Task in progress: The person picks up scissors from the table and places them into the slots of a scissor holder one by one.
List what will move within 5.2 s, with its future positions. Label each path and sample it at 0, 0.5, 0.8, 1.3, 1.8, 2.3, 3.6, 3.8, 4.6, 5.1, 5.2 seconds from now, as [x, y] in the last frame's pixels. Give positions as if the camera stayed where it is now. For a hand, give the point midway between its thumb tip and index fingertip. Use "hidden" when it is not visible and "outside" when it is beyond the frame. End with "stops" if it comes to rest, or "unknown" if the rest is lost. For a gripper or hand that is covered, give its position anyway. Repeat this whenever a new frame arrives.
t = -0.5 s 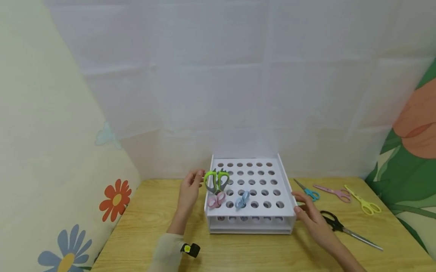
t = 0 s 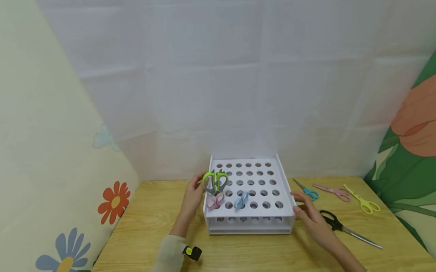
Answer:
large black-handled scissors: [345, 229] [345, 229] [345, 229] [345, 229] [345, 229] [331, 220] [329, 222] [328, 221] [329, 225] [331, 220] [330, 219]
right hand: [286, 199] [286, 199] [286, 199] [292, 201] [308, 201] [311, 214] [311, 214] [309, 214] [307, 218] [309, 209] [310, 206]

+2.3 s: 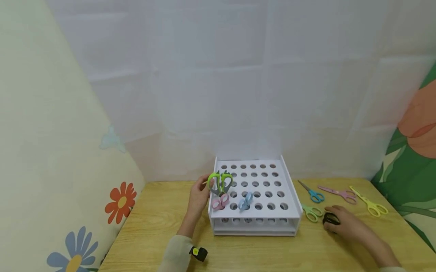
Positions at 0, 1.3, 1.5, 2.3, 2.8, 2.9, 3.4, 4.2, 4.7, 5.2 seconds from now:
large black-handled scissors: [337, 221] [336, 223] [335, 223] [335, 226] [338, 221] [336, 220] [331, 208] [333, 193] [322, 178] [286, 165]
right hand: [317, 216] [316, 215] [315, 216] [312, 220] [315, 210] [316, 208] [321, 199] [342, 185] [332, 170] [293, 156]

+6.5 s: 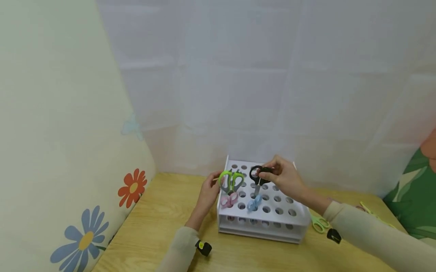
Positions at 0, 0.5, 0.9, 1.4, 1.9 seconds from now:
large black-handled scissors: [258, 184] [255, 190] [254, 192] stops
right hand: [254, 172] [248, 180] [245, 183] [243, 183] [251, 180]

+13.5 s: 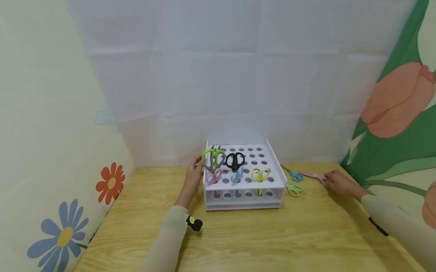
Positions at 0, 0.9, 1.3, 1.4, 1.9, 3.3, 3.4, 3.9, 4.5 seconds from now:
pink scissors: [317, 176] [319, 174] [319, 172] [319, 172] [319, 167] [276, 157] [273, 158] [264, 161] [258, 162]
right hand: [316, 182] [314, 170] [314, 166] [315, 165] [317, 159] [277, 150] [273, 151] [261, 153] [249, 159]

